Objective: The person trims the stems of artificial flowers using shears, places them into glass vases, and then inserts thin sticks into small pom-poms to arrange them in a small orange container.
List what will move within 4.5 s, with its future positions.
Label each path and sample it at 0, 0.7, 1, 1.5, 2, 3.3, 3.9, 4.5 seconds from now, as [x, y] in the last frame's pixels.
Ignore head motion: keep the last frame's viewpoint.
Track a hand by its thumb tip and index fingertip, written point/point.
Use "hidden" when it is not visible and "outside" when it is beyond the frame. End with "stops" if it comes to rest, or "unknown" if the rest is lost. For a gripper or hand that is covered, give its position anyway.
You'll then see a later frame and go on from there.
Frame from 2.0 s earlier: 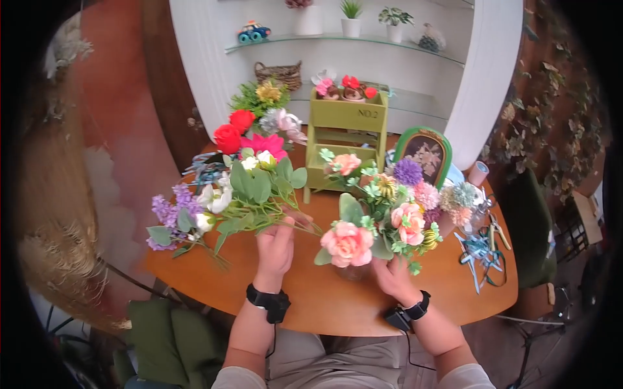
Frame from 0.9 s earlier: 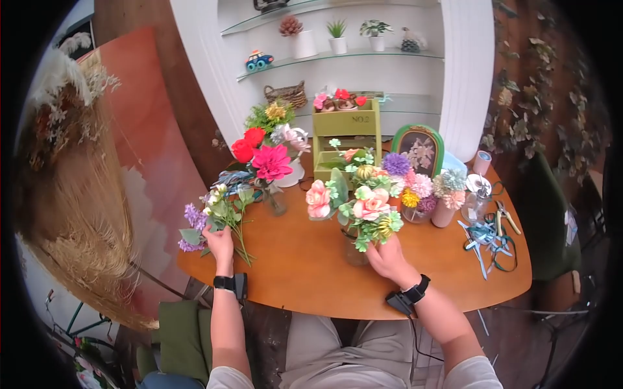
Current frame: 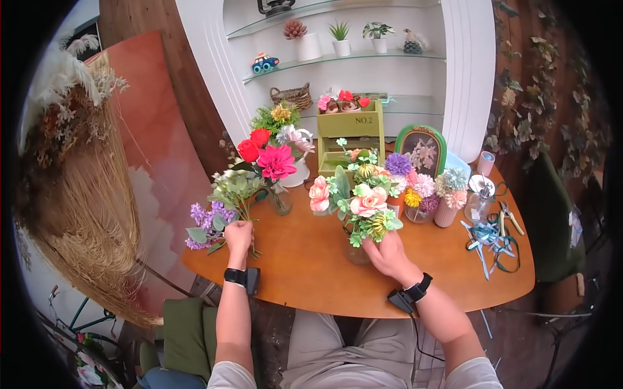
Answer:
white flower sprig with green leaves: [237, 188] [250, 193] stops
peach rose bouquet: [357, 194] [357, 194] [350, 198] [342, 184] [293, 164] [221, 211] stops
olive-tinted glass vase: [358, 248] [359, 249] [356, 250] [370, 240] [364, 235] [361, 235] [341, 219] [337, 192]
left hand: [249, 223]/[251, 228] [256, 218]/[252, 215] [329, 232]/[328, 221] [341, 220]/[343, 215] [308, 203]/[314, 201] [261, 230]/[256, 230] [350, 238]/[331, 215] [349, 205]/[324, 189]
right hand: [363, 239]/[361, 224] [362, 240]/[361, 223] [361, 241]/[360, 222] [361, 241]/[362, 217] [360, 242]/[366, 215] [360, 242]/[369, 214] [362, 241]/[370, 212] [360, 253]/[361, 231]

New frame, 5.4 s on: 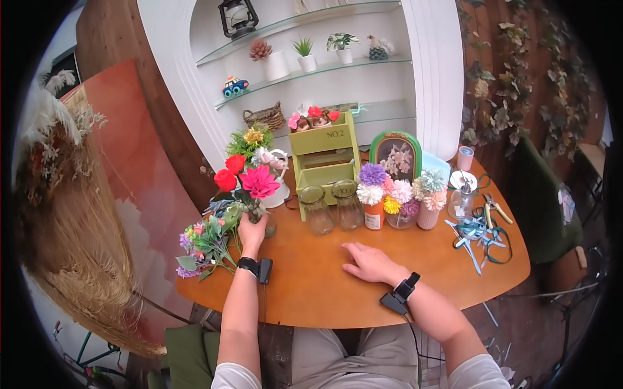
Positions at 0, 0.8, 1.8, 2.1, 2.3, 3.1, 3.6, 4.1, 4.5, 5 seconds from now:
clear glass vase: [265, 223] [295, 272] [309, 275] stops
pale pink flower stem: [269, 162] [332, 201] [472, 177] [531, 268] [373, 335] [188, 196] [219, 207] stops
magenta dahlia stem: [259, 182] [319, 241] [327, 264] stops
large red rose stem: [226, 180] [262, 242] [277, 245] [277, 245] [277, 245] [277, 245] [277, 245] [276, 243] [220, 220] [211, 183]
small red rose stem: [236, 164] [271, 205] [282, 214] stops
left hand: [266, 216]/[252, 213] [305, 273]/[293, 259] [316, 280]/[306, 261] [308, 291]/[292, 271] [319, 333]/[319, 316] [222, 258]/[226, 258] [228, 248]/[216, 243] [297, 271]/[293, 259] [277, 253]/[277, 249] [271, 240]/[271, 235]
right hand: [346, 266]/[345, 246] [334, 263]/[330, 250] [375, 204]/[371, 201] [416, 280]/[415, 275] [346, 334]/[344, 325] [348, 305]/[350, 295] [363, 296]/[365, 287] stops

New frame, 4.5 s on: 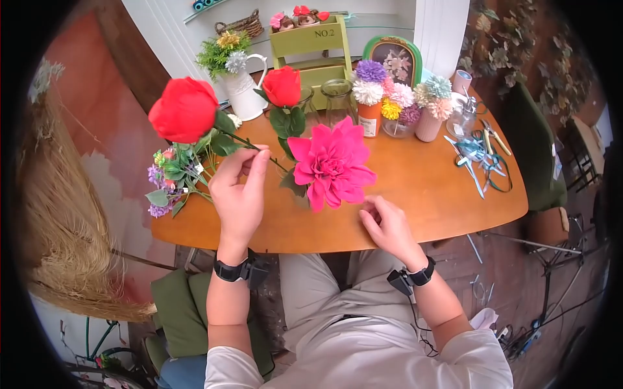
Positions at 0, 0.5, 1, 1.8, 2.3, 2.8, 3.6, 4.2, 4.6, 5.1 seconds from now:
magenta dahlia stem: [330, 163] [330, 163] [330, 163] [330, 139] [383, 112] [523, 162] [353, 156] [150, 114] [187, 129] [198, 99]
large red rose stem: [184, 110] [174, 50] [176, 29] [181, 52] [118, 84] [180, 80] [229, 131] stops
left hand: [262, 155]/[261, 151] [255, 131]/[254, 125] [247, 112]/[251, 106] [251, 125]/[254, 117] [221, 126]/[226, 115] [252, 140]/[256, 134] [291, 237]/[287, 223] [190, 158]/[200, 163] [210, 169]/[212, 172] [218, 150]/[217, 142]
right hand: [364, 213]/[365, 201] [365, 213]/[366, 202] [361, 212]/[363, 198] [301, 170]/[304, 163] [312, 146]/[314, 137] [373, 135]/[369, 122] [302, 220]/[294, 201] [359, 150]/[360, 140] [364, 150]/[365, 143] [357, 157]/[358, 149]

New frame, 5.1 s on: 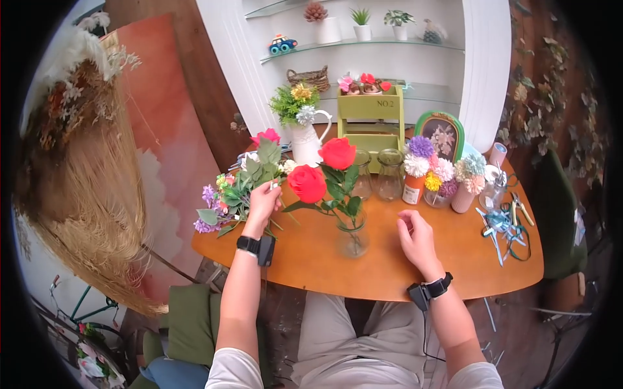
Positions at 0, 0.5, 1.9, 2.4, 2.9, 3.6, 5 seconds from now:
magenta dahlia stem: [266, 139] [283, 153] hidden [255, 147] stops
large red rose stem: [307, 184] [307, 184] [279, 134] [265, 136] [241, 97] [202, 93] [279, 151]
small red rose stem: [338, 154] [338, 154] [316, 158] hidden hidden [271, 73] [346, 113]
left hand: [278, 190]/[277, 183] [290, 203]/[282, 195] [329, 193]/[332, 189] [322, 187]/[326, 180] [311, 164]/[316, 155] [289, 160]/[294, 154] [297, 206]/[295, 202]
right hand: [400, 221]/[402, 215] [397, 224]/[399, 218] [362, 258]/[366, 224] [366, 251]/[371, 224] [367, 237]/[375, 211] [364, 200]/[360, 202] [401, 210]/[395, 210]

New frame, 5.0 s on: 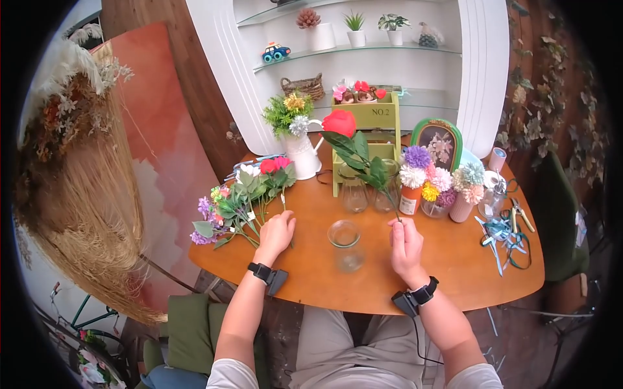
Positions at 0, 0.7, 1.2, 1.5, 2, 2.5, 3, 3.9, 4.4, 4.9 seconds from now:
clear glass vase: [346, 247] [346, 247] [346, 247] [346, 247] [346, 247] [346, 247] [346, 247] [346, 247] [336, 231] [316, 186]
large red rose stem: [269, 167] [254, 153] [218, 183] [224, 179] stops
small red rose stem: [339, 124] [335, 128] [333, 129] [331, 129] [329, 123] [308, 130] [176, 140] [216, 177] stops
left hand: [292, 219]/[289, 215] [278, 207]/[280, 204] [268, 214]/[269, 212] [269, 213]/[266, 207] [308, 208]/[310, 204] [371, 221]/[371, 217] [252, 178]/[259, 181] [310, 233]/[309, 227] [344, 254]/[335, 224] [327, 207]/[304, 187]
right hand: [396, 224]/[390, 225] [394, 225]/[389, 225] [394, 225]/[390, 224] [394, 225]/[390, 224] [391, 227]/[388, 223] [380, 237]/[381, 224] [384, 235]/[386, 220] [382, 230]/[384, 220] [370, 246]/[368, 234] [374, 244]/[373, 233]

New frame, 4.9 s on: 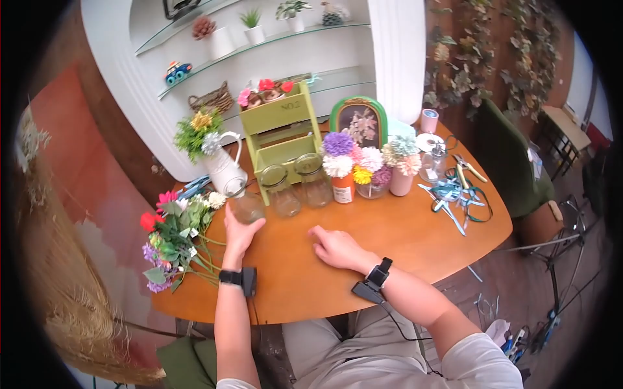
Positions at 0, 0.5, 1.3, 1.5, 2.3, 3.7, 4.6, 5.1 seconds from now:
left hand: [261, 219]/[233, 205] [269, 273]/[271, 271] [269, 274]/[271, 273] [269, 275]/[271, 274] [275, 278]/[274, 278] [277, 264]/[278, 266] [291, 224]/[292, 214] [311, 207]/[293, 188]

